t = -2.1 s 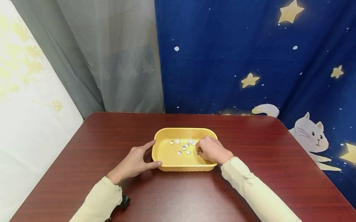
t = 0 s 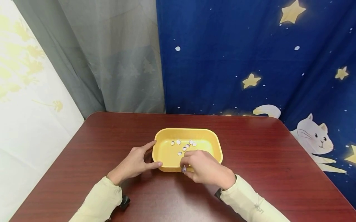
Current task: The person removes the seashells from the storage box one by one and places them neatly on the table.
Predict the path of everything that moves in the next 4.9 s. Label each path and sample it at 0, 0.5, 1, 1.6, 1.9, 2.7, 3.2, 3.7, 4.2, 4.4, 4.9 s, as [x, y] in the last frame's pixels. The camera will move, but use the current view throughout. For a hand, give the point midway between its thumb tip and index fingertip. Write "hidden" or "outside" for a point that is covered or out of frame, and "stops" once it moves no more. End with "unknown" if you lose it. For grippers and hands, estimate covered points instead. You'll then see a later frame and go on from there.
small purple seashell: [184, 170] [178, 177] [170, 185] [166, 188] stops
right hand: [181, 172] [175, 179] [167, 186] [166, 189] [165, 188] [171, 168] [181, 157] [187, 154] stops

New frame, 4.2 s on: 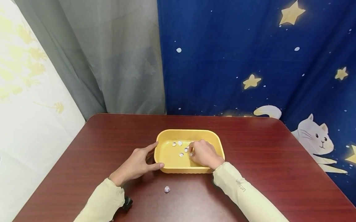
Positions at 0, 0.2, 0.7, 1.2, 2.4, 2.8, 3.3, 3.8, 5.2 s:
small white seashell: [191, 154] [191, 154] [191, 154] [191, 154] [192, 154] [191, 154] [190, 156] [186, 160] [177, 180]
right hand: [187, 155] [188, 155] [188, 156] [188, 156] [189, 154] [189, 156] [186, 158] [183, 161] [175, 182]

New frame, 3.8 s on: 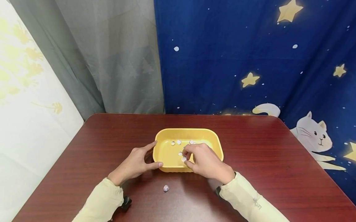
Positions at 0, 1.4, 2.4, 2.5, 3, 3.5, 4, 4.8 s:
small white seashell: [184, 159] [176, 180] [174, 188] stops
right hand: [181, 160] [174, 182] [169, 189] [168, 189] [167, 190] [172, 189] [173, 170] [177, 154]

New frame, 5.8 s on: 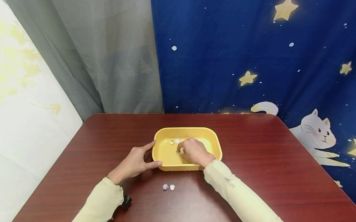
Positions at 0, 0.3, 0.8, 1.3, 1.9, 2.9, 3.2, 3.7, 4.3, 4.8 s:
small white seashell: [180, 152] [182, 153] [182, 152] [184, 152] [185, 152] [183, 162] [183, 166] [180, 180] [179, 185] [179, 185]
right hand: [177, 154] [178, 154] [180, 153] [182, 152] [183, 153] [180, 164] [180, 168] [179, 183] [176, 187] [176, 187]

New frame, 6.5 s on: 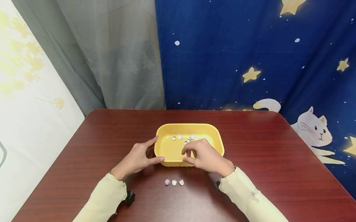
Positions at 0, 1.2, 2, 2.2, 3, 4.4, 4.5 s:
small white and lilac seashell: [186, 143] [188, 145] [191, 146] [192, 146] [197, 151] [195, 178] [194, 179]
right hand: [179, 158] [187, 149] [188, 147] [189, 149] [193, 154] [192, 181] [192, 183]

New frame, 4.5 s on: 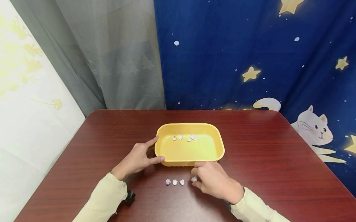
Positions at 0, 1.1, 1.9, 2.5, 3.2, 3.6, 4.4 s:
right hand: [193, 182] [187, 184] [187, 173] [191, 149] [193, 141] [194, 140] [197, 145]

